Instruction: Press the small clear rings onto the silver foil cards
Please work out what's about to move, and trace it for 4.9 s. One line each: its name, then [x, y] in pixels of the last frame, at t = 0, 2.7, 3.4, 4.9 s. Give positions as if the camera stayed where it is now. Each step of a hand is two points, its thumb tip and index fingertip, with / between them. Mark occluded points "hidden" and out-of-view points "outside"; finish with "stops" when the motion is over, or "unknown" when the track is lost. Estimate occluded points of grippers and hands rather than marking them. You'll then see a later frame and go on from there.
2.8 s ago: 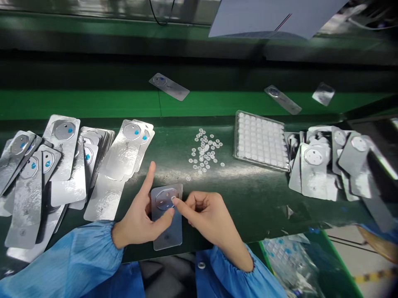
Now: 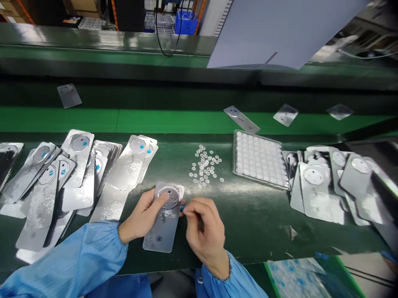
silver foil card: [163, 217] [178, 202] [154, 213] [159, 217]
left hand: [172, 193]/[175, 202] [187, 187]/[179, 175] [168, 194]/[168, 200] [174, 198]/[173, 208]

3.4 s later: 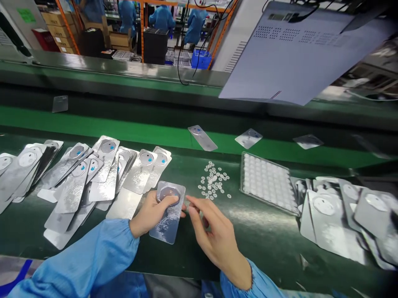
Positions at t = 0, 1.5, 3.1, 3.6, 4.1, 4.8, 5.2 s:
silver foil card: [167, 213] [171, 218] [186, 215] [160, 170] hidden hidden hidden
silver foil card: [203, 137] [203, 137] [203, 137] [203, 137] [165, 118] [180, 218] [177, 219]
left hand: [181, 196]/[180, 203] [186, 201]/[184, 212] [201, 198]/[194, 199] [184, 141]/[181, 133] [158, 108]/[149, 93] [188, 201]/[184, 205] [189, 204]/[186, 207]
right hand: [192, 210]/[183, 199] [203, 220]/[194, 210] [236, 237]/[228, 221] unknown

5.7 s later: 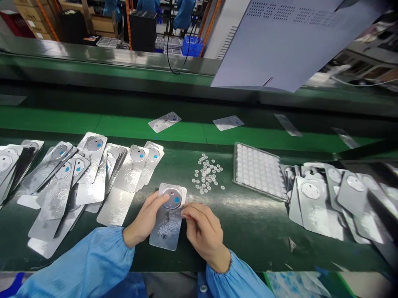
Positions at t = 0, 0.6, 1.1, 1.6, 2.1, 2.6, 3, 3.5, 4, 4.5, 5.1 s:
silver foil card: [168, 217] [170, 219] [169, 218] [206, 220] [241, 222] [241, 224] [240, 227] [239, 226] [236, 225] stops
left hand: [171, 195]/[178, 195] [174, 197]/[181, 190] [179, 197]/[174, 197] unknown
right hand: [187, 209]/[179, 211] [190, 209]/[181, 211] [351, 266]/[340, 267] [289, 263]/[290, 241] [376, 294]/outside [342, 286]/outside [358, 268]/[328, 275] [342, 261]/[322, 273] outside [336, 297]/outside outside

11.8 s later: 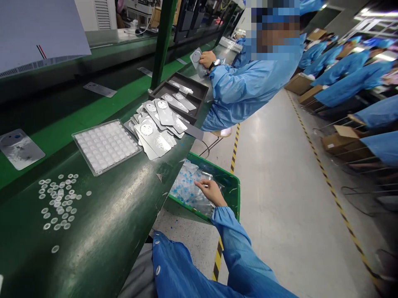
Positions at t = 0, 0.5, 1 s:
right hand: [192, 181]/[195, 187] [198, 182]/[199, 184] [175, 187]/[170, 185]

